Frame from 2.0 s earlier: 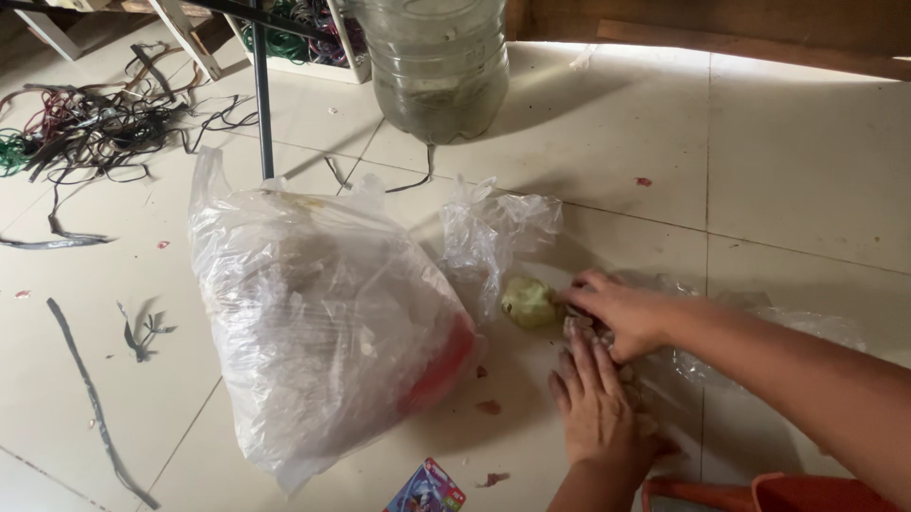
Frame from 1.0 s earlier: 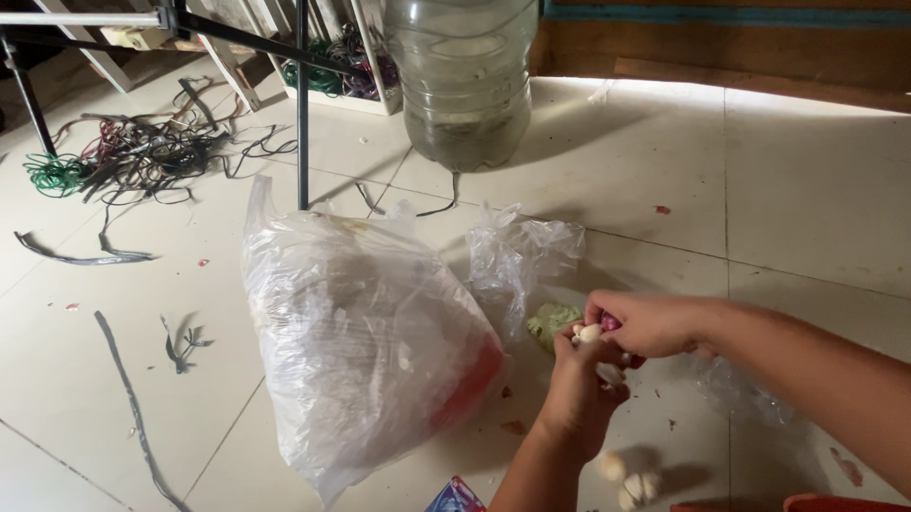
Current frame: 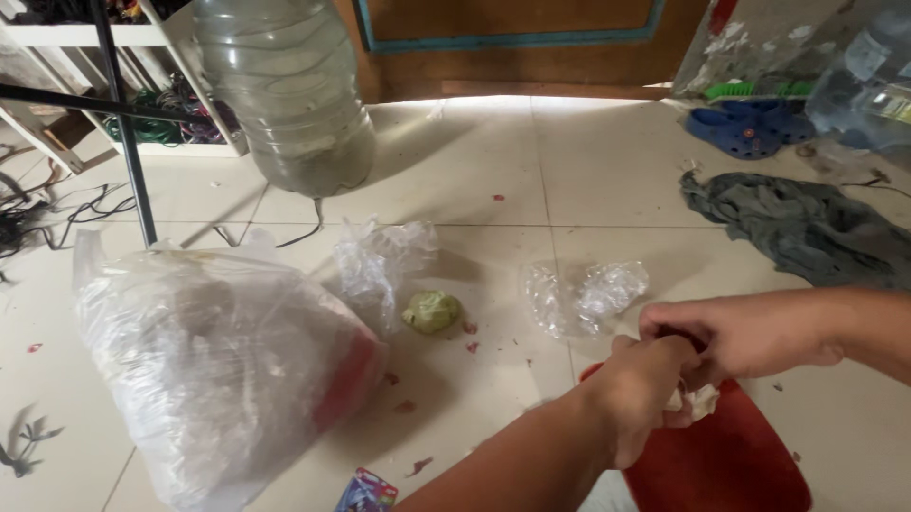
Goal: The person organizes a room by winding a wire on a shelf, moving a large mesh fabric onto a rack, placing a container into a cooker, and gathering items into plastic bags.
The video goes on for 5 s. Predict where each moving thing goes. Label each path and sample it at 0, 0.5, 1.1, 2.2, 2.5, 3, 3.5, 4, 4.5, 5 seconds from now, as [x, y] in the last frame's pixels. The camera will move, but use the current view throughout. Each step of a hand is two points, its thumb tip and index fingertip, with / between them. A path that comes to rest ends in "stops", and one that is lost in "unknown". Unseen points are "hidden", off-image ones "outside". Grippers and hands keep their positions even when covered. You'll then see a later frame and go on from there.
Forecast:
handful of garlic and shallots: [689, 377] [702, 444] [654, 454] stops
garlic bulb: [515, 425] [515, 425] [515, 425] [678, 414] [648, 423] [648, 423] hidden hidden hidden hidden
round green vegetable: [431, 311] [431, 311] [431, 311] [431, 311] [431, 311] [431, 311] [449, 318] [426, 300] [481, 293] [488, 213]
small crumpled translucent plastic bag: [384, 260] [384, 260] [384, 260] [384, 260] [384, 260] [384, 260] [384, 260] [384, 260] [416, 261] [383, 209]
clear crinkled plastic wrapper: [587, 296] [587, 296] [587, 296] [587, 296] [605, 301] [462, 250] [265, 206] [290, 217] [297, 222] [374, 272]
left hand: [696, 352]/[705, 363] [663, 350]/[692, 372] [513, 455]/[497, 400] [700, 465]/[679, 405] [621, 338]/[610, 334] [453, 275]/[393, 247] [288, 215]/[264, 198] [306, 223]/[287, 208] [306, 228]/[285, 215] [357, 250]/[330, 246]
right hand: [687, 393]/[654, 374] [705, 414]/[671, 384] [519, 389]/[499, 369] [696, 422]/[682, 397] [640, 332]/[633, 296] [530, 240]/[525, 229] [445, 336]/[431, 299] [414, 305]/[410, 287] [462, 285]/[470, 264] [438, 190]/[437, 193]

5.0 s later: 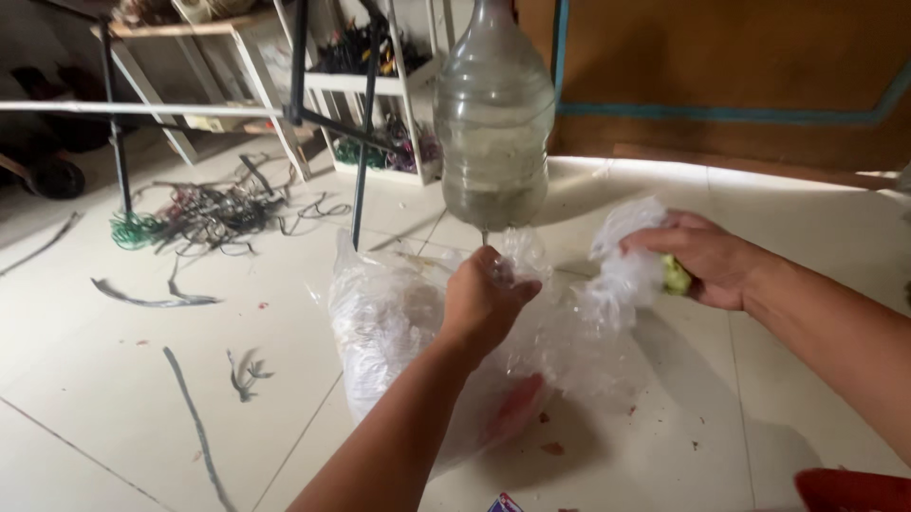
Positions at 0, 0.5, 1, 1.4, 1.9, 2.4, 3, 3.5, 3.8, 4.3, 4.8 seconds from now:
round green vegetable: [675, 276] [710, 313] [732, 320] [727, 251] hidden hidden [606, 224] [598, 236] hidden hidden hidden
small crumpled translucent plastic bag: [626, 259] [674, 282] [682, 307] [683, 189] [678, 253] [640, 254] [588, 224] [603, 246] [555, 276] [568, 338] [593, 362]
clear crinkled plastic wrapper: [548, 306] [575, 279] [601, 266] [596, 249] [501, 226] [545, 237] [481, 262] [554, 265] [445, 277] [504, 203] [596, 224]
colorful blue card: [504, 505] [504, 505] [504, 505] [504, 505] [504, 505] [504, 505] [504, 505] [504, 505] [504, 505] [504, 505] outside
left hand: [537, 282]/[510, 272] [555, 274]/[537, 256] [559, 198]/[591, 221] [595, 272]/[565, 245] [490, 227]/[483, 246] [575, 249]/[539, 243] [588, 255]/[548, 234] [555, 237]/[563, 228] [585, 285]/[572, 260] [553, 316]/[559, 300] [570, 327]/[573, 309]
right hand: [624, 243]/[616, 244] [627, 283]/[618, 275] [623, 264]/[596, 236] [660, 184]/[642, 185] [634, 221]/[605, 227] [585, 226]/[563, 228] [602, 194]/[571, 205] [573, 250]/[579, 239] [562, 266]/[554, 256] [581, 485]/[576, 460] outside/[574, 473]

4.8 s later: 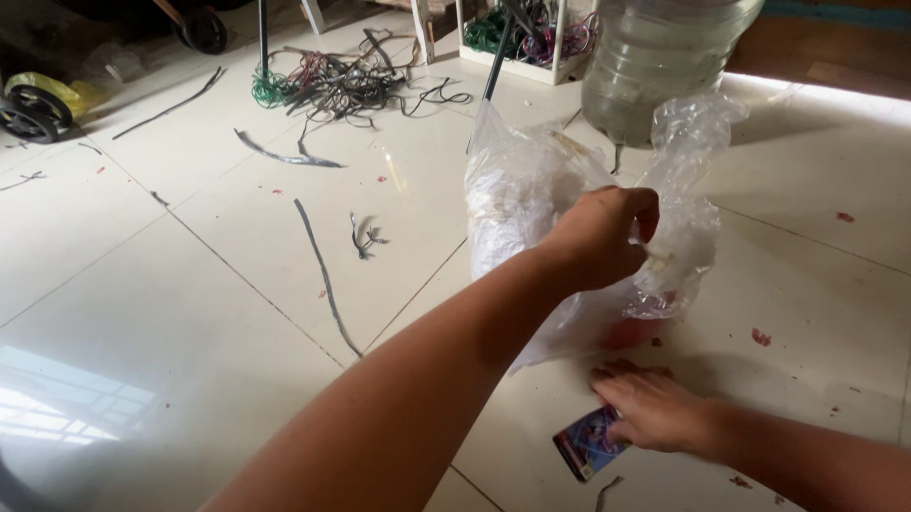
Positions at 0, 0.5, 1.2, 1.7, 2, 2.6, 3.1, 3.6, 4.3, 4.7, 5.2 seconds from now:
large filled white plastic bag: [555, 242] [555, 242] [555, 242] [555, 242] [555, 242] [555, 242] [531, 242] [537, 237] outside hidden hidden
small crumpled translucent plastic bag: [672, 256] [638, 264] [663, 237] [683, 227] [690, 291] outside [894, 140] [894, 140] [894, 140] [894, 140] hidden
clear crinkled plastic wrapper: [690, 142] [678, 204] [629, 182] [651, 208] [621, 216] hidden hidden hidden hidden outside hidden
colorful blue card: [594, 441] [603, 376] [666, 263] [697, 207] [747, 189] [829, 159] [884, 139] [884, 139] [884, 139] [884, 139] hidden
left hand: [633, 251]/[640, 233] [649, 236]/[642, 216] [835, 257]/[822, 239] [884, 222]/[868, 209] [806, 179]/[787, 185] [501, 176]/[420, 156] [503, 213]/[468, 221] [501, 192]/[496, 190] outside outside unknown
right hand: [611, 438]/[600, 394] [628, 405]/[642, 385] [772, 269]/[814, 266] [772, 260]/[774, 206] [765, 236]/[745, 247] [810, 192]/[852, 166] [646, 205]/[662, 184] [669, 201]/[680, 187] outside outside unknown

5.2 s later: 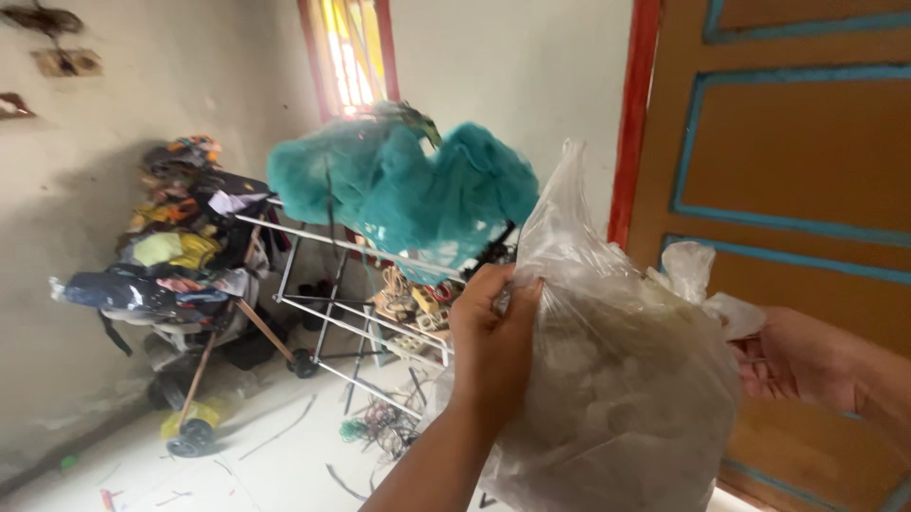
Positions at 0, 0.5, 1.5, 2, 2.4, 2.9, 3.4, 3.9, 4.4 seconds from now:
large filled white plastic bag: [612, 398] [483, 410] [704, 306] [726, 323] [747, 323] [839, 325] [848, 309] [864, 344] [866, 345]
left hand: [537, 284]/[541, 276] [440, 247]/[449, 238] [599, 256]/[599, 268] [705, 218]/[714, 222] [857, 247]/[838, 264] outside/[901, 288] [893, 251]/[907, 249] outside outside
right hand: [735, 311]/[726, 344] [690, 240]/[694, 237] [846, 227]/[841, 239] [908, 307]/[910, 318] [865, 278]/[874, 266] [908, 285]/[905, 301] outside outside outside

